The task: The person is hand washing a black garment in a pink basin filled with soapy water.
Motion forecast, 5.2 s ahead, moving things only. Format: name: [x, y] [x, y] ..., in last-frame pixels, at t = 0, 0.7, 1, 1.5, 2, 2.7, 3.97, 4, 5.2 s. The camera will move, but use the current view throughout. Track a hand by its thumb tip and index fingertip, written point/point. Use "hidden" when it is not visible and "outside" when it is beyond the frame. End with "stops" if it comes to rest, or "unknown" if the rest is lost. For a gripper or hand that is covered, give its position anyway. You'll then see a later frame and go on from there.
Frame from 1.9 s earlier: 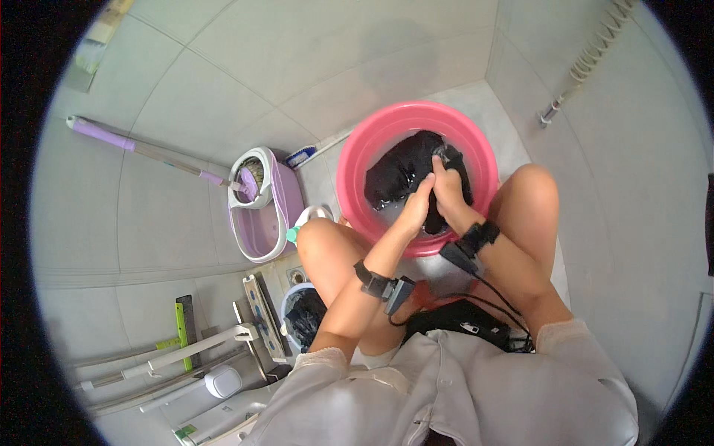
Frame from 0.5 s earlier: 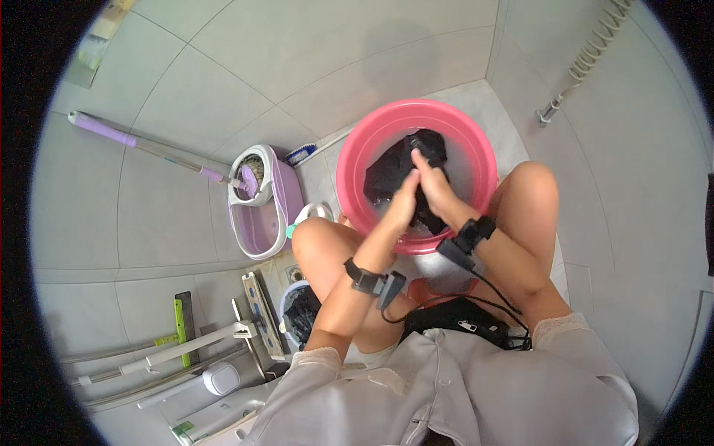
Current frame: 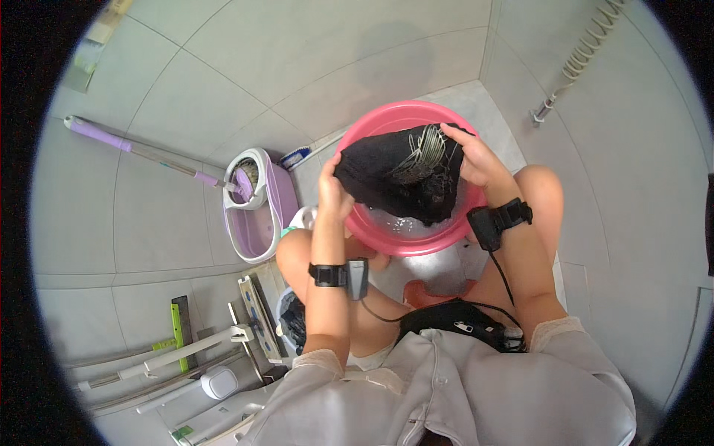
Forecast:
left hand: [336, 154]/[358, 149] [394, 174]/[387, 154] [361, 155]/[363, 153] [368, 149]/[375, 148] [336, 150]/[354, 144] [399, 169]/[396, 156] [385, 172]/[392, 168] [377, 171]/[385, 166] [381, 179]/[381, 164]
right hand: [445, 125]/[430, 133] [441, 133]/[429, 140] [431, 161]/[421, 154] [416, 145]/[410, 155] [435, 165]/[419, 147] [397, 157]/[389, 172] [423, 139]/[414, 150] [427, 136]/[418, 146] [413, 181]/[401, 167]

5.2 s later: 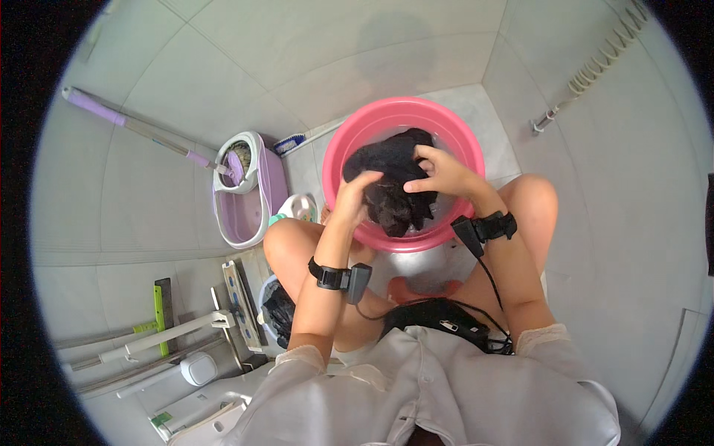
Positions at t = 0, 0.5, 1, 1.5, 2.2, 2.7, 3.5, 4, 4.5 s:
black garment with pale print: [390, 178] [376, 163] [384, 176] [389, 170] [400, 179] [376, 184] [382, 172] [372, 163] [379, 174]
blue detergent bottle: hidden hidden hidden hidden hidden [510, 235] [522, 200] [517, 95] [403, 44]
left hand: [378, 173]/[378, 158] [325, 162]/[341, 146] [347, 181]/[362, 163] [363, 170]/[361, 159] [344, 153]/[361, 145] [312, 151]/[336, 150] [305, 146]/[323, 132] [333, 158]/[348, 145] [342, 152]/[364, 125]
right hand: [410, 178]/[399, 163] [427, 146]/[428, 140] [401, 151]/[398, 147] [416, 123]/[383, 137] [495, 119]/[500, 104] [523, 249]/[514, 250] [528, 196]/[521, 193] [517, 98]/[500, 89] [380, 77]/[411, 29]

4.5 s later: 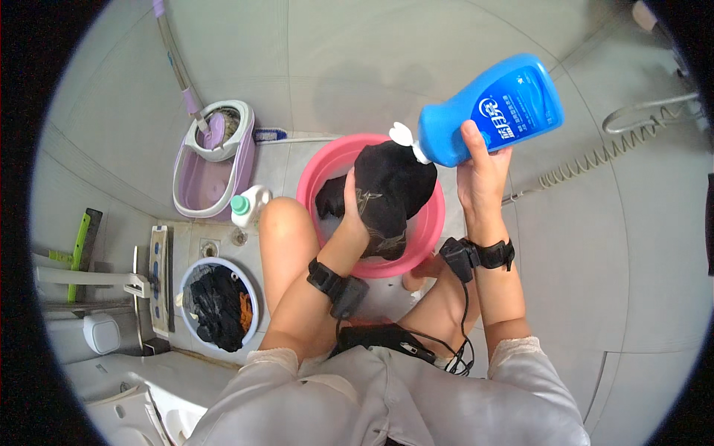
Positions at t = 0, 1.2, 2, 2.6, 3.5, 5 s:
black garment with pale print: [385, 194] [377, 191] [392, 195] [386, 199] [350, 214] [384, 201]
blue detergent bottle: [489, 111] [481, 124] [497, 129] [494, 132] [435, 150] [448, 268]
left hand: [362, 162]/[392, 148] [351, 168]/[380, 155] [378, 157]/[404, 152] [377, 134]/[398, 140] [309, 180]/[328, 181] [350, 168]/[352, 164]
right hand: [467, 124]/[491, 104] [447, 134]/[471, 116] [470, 141]/[488, 117] [465, 142]/[484, 117] [411, 158]/[430, 141] [460, 267]/[451, 262]

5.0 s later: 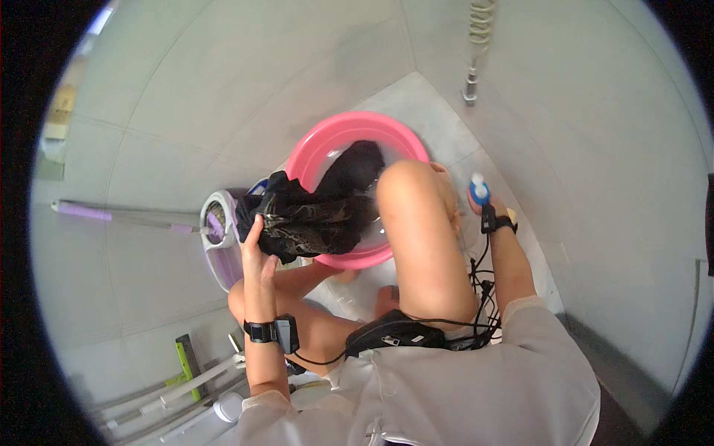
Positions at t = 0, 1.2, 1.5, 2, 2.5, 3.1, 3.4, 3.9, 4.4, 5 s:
black garment with pale print: [315, 210] [267, 219] [276, 222] [290, 202] [290, 188] [301, 181] [312, 172] [305, 184] stops
left hand: [259, 218]/[266, 208] [246, 204]/[273, 176] [257, 195]/[281, 170] [267, 200]/[267, 171] [254, 181]/[264, 174] [295, 198]/[301, 164] [326, 210]/[307, 167] [282, 173]/[294, 147] [313, 161]/[336, 161] [328, 164]/[350, 165]
right hand: [490, 185]/[479, 184] [272, 203]/[264, 171] [278, 206]/[270, 173] [310, 172]/[315, 172] [312, 128]/[295, 145] [310, 105]/[291, 127] [315, 100]/[294, 122] [309, 132]/[303, 132] [316, 133]/[310, 152] [320, 125]/[311, 145]

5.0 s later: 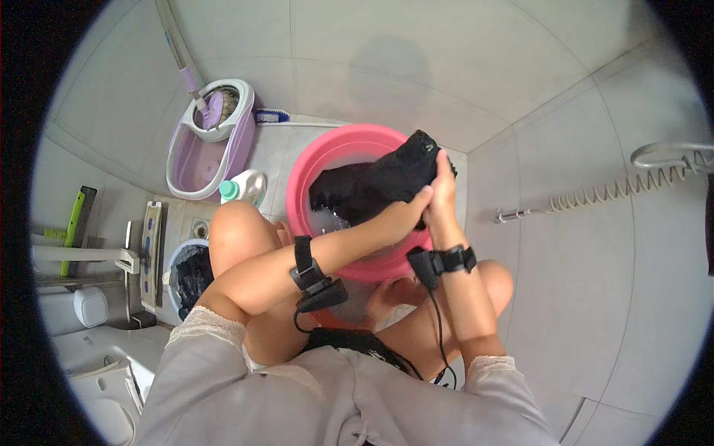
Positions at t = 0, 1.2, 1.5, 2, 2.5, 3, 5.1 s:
black garment with pale print: [379, 182] [365, 189] [371, 193] [390, 186] [394, 179] [373, 187] [403, 183]
left hand: [423, 186]/[420, 196] [402, 142]/[414, 178] [398, 141]/[416, 186] [429, 171]/[427, 181] [424, 170]/[420, 192] [406, 159]/[414, 189] [422, 151]/[417, 143]
right hand: [443, 154]/[415, 155] [418, 168]/[399, 160] [420, 168]/[399, 168] [450, 156]/[426, 159] [439, 163]/[410, 175] [426, 166]/[401, 175] [450, 180]/[440, 160]

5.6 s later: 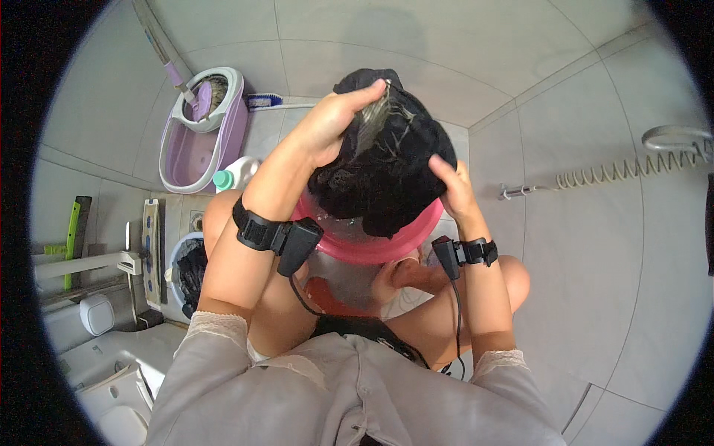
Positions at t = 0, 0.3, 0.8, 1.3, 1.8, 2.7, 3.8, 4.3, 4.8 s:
black garment with pale print: [384, 154] [402, 156] [378, 157] [368, 155] [366, 165] [363, 139] [384, 147] [381, 156] [388, 157]
left hand: [382, 85]/[398, 101] [391, 101]/[404, 112] [419, 157]/[416, 146] [410, 143]/[398, 158] [402, 136]/[405, 149] [360, 76]/[364, 72] [395, 136]/[388, 122] [397, 162]/[396, 144] [400, 158]/[399, 140]
right hand: [435, 157]/[420, 150] [462, 134]/[438, 127] [432, 128]/[401, 125] [419, 138]/[397, 136] [410, 140]/[396, 134] [400, 179]/[398, 165] [412, 125]/[389, 127] [408, 133]/[388, 136] [412, 135]/[389, 138]

